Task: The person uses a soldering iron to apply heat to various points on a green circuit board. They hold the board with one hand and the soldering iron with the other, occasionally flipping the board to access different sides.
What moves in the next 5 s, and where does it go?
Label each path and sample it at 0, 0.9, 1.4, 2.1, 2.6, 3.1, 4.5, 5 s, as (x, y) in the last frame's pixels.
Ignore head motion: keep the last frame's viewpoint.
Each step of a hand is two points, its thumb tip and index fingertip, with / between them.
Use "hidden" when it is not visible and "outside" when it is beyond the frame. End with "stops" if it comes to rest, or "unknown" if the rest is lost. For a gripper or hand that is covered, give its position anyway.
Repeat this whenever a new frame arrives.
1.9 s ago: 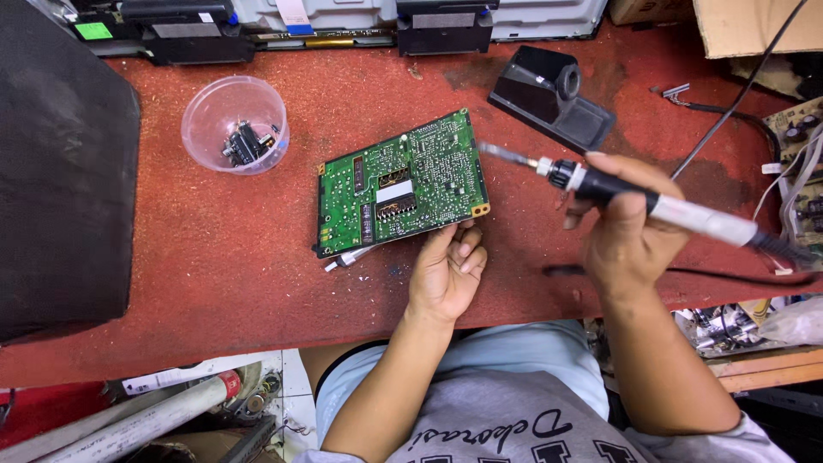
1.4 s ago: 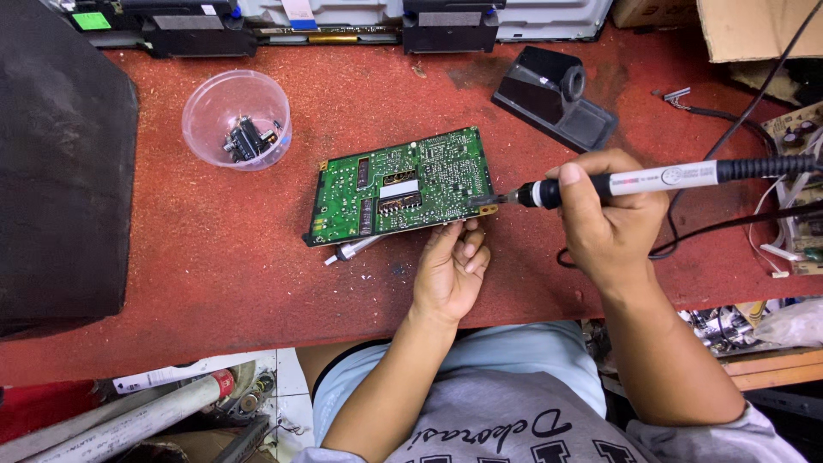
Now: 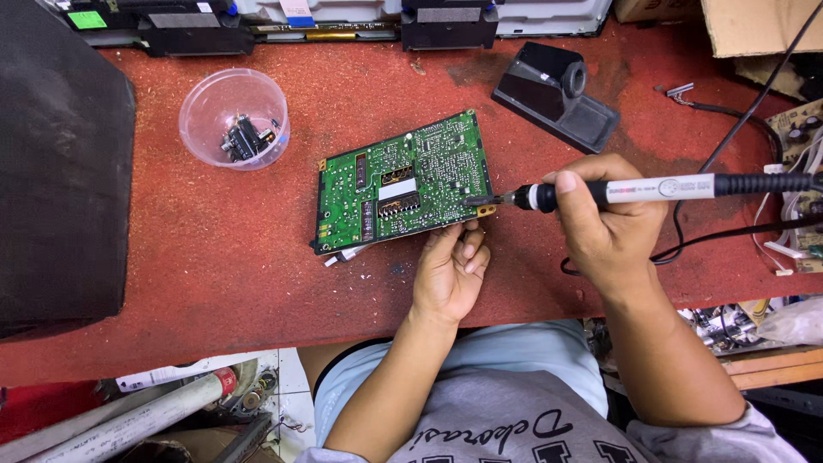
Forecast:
black and white soldering iron: (607, 192) (611, 201) (609, 210) (612, 203) (613, 188) (602, 127) (585, 269) (580, 275)
right hand: (561, 172)/(553, 176) (567, 180)/(557, 185) (560, 189)/(555, 192) (569, 183)/(563, 190) (575, 173)/(565, 180) (563, 121)/(550, 143) (530, 249)/(533, 235) (525, 251)/(529, 241)

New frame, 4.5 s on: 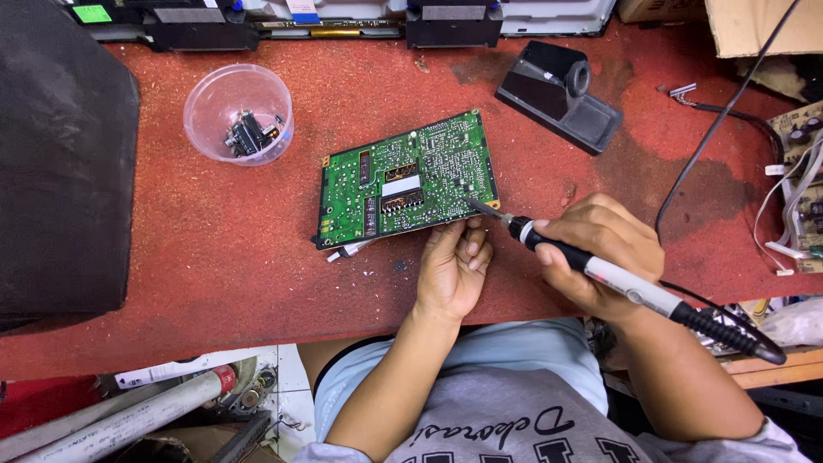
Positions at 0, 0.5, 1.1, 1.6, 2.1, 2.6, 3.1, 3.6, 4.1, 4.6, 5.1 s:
green circuit board: (405, 181) (405, 182) (406, 183) (403, 184) (406, 183) (403, 184) (397, 184) (381, 146) (382, 128) (384, 131) (384, 135)
black and white soldering iron: (589, 265) (585, 270) (580, 279) (606, 256) (605, 239) (546, 246) (539, 238) (554, 174) (562, 137) stops
left hand: (463, 216)/(460, 220) (463, 215)/(460, 220) (463, 216)/(462, 220) (463, 220)/(460, 223) (466, 221)/(462, 220) (461, 217)/(459, 223) (461, 212)/(458, 219) (462, 176)/(448, 174) (468, 149)/(464, 148) (466, 151)/(467, 153) (465, 157)/(462, 160)
right hand: (535, 244)/(537, 230) (530, 246)/(534, 237) (527, 251)/(527, 241) (552, 237)/(555, 220) (554, 222)/(557, 211) (502, 221)/(505, 207) (489, 210)/(500, 196) (500, 151)/(534, 124) (493, 125)/(525, 99) (491, 127)/(526, 101) (491, 133)/(525, 104)

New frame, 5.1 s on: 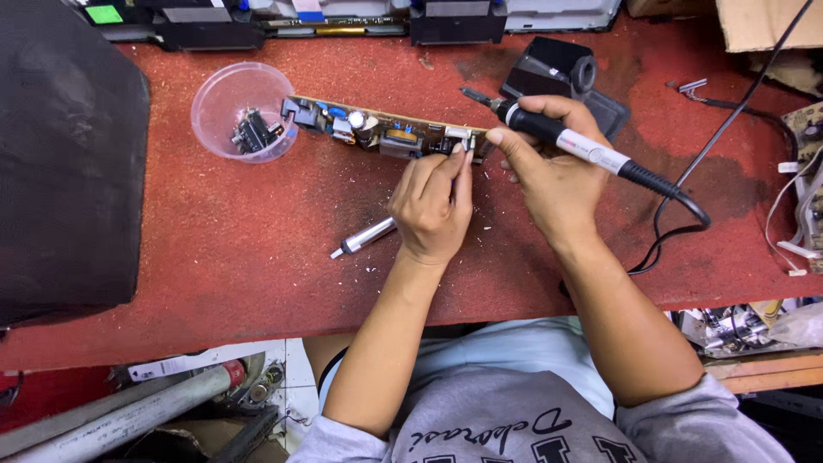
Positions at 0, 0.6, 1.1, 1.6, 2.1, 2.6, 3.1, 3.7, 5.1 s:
green circuit board: (386, 131) (388, 135) (384, 135) (384, 141) (381, 146) (382, 150) (384, 152) (386, 157) (404, 179)
black and white soldering iron: (561, 138) (561, 143) (556, 150) (554, 155) (551, 165) (551, 173) (550, 177) (550, 188) (630, 178)
left hand: (466, 152)/(463, 155) (455, 151)/(474, 160) (459, 156)/(470, 160) (461, 161)/(470, 166) (458, 170)/(466, 174) (458, 174)/(466, 178) (452, 180)/(465, 183) (455, 187)/(464, 190) (458, 214)/(458, 217)
right hand: (493, 128)/(527, 100) (495, 132)/(529, 104) (489, 139)/(523, 111) (492, 144)/(523, 117) (488, 155)/(518, 127) (485, 164)/(517, 133) (487, 167)/(516, 136) (491, 176)/(522, 143) (579, 162)/(575, 170)

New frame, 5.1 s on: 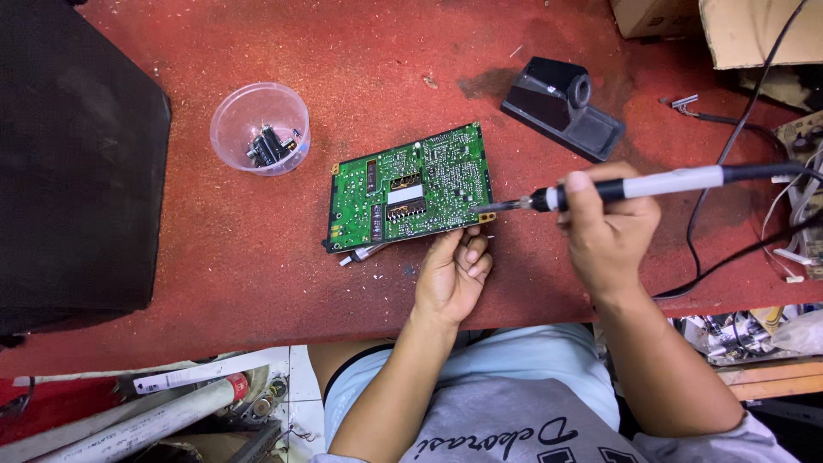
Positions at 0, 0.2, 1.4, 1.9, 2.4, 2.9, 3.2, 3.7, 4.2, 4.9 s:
black and white soldering iron: (624, 188) (607, 184) (598, 172) (591, 194) (599, 171) (588, 144) (581, 123) (598, 164) (584, 221) (579, 233)
right hand: (575, 173)/(572, 182) (556, 166)/(561, 176) (550, 159)/(552, 170) (539, 178)/(543, 181) (548, 160)/(549, 169) (541, 141)/(542, 150) (534, 127)/(534, 142) (544, 158)/(546, 165) (524, 204)/(533, 203) (521, 214)/(529, 210)

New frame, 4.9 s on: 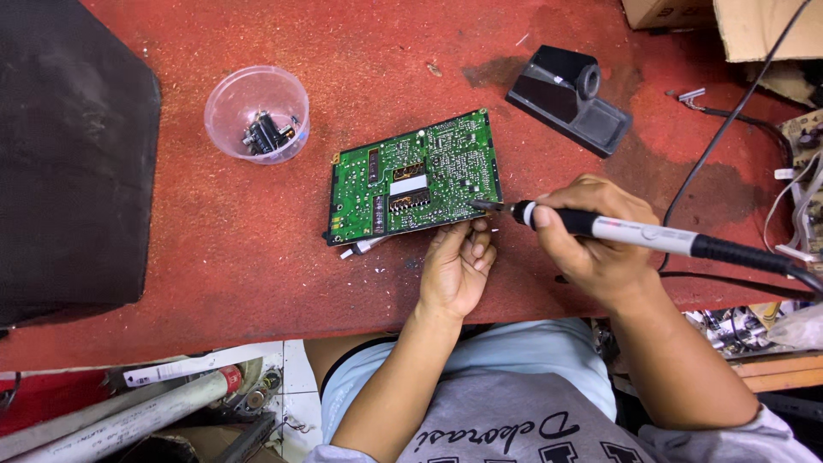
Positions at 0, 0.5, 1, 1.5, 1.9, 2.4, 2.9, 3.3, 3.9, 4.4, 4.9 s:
black and white soldering iron: (595, 226) (600, 214) (588, 98) (569, 78) (569, 78) (569, 79) (569, 78) (568, 79) (605, 110) (599, 227) (599, 231)
right hand: (535, 207)/(543, 203) (540, 195)/(550, 196) (541, 110)/(543, 128) (526, 95)/(534, 112) (527, 96)/(536, 113) (528, 93)/(538, 111) (528, 92)/(537, 108) (527, 92)/(537, 110) (556, 115)/(552, 130) (539, 206)/(549, 207) (538, 207)/(547, 204)

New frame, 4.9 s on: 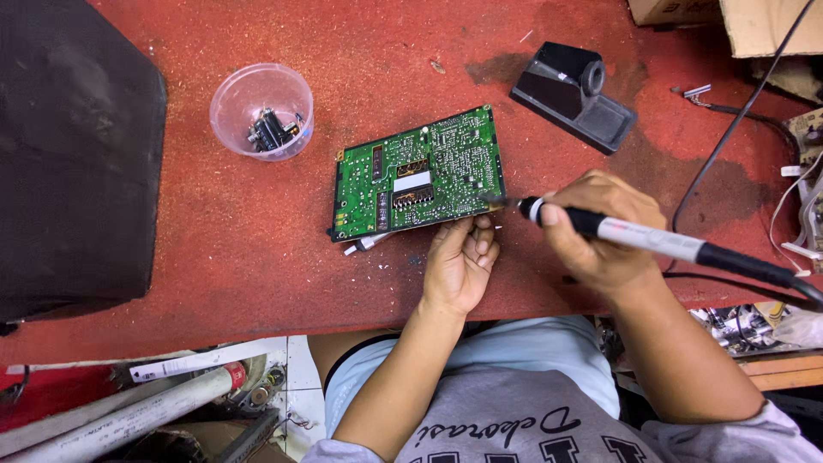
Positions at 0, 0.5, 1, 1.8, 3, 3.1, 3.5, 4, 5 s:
green circuit board: (415, 177) (408, 178) (400, 144) (404, 132) (404, 132) (406, 134) (406, 138) (402, 144) (411, 178)
black and white soldering iron: (602, 228) (546, 222) (551, 178) (557, 156) (558, 153) (558, 155) (559, 157) (555, 173) (551, 243)
left hand: (471, 212)/(472, 219) (466, 203)/(466, 214) (471, 167)/(478, 171) (482, 157)/(473, 148) (475, 155)/(471, 159) (477, 159)/(477, 161) (474, 161)/(475, 162) (468, 175)/(461, 174) (469, 217)/(466, 221)
right hand: (541, 204)/(550, 201) (496, 201)/(500, 184) (505, 149)/(521, 140) (506, 134)/(529, 122) (509, 135)/(527, 122) (508, 135)/(528, 123) (508, 140)/(528, 127) (505, 156)/(527, 139) (502, 210)/(513, 209)

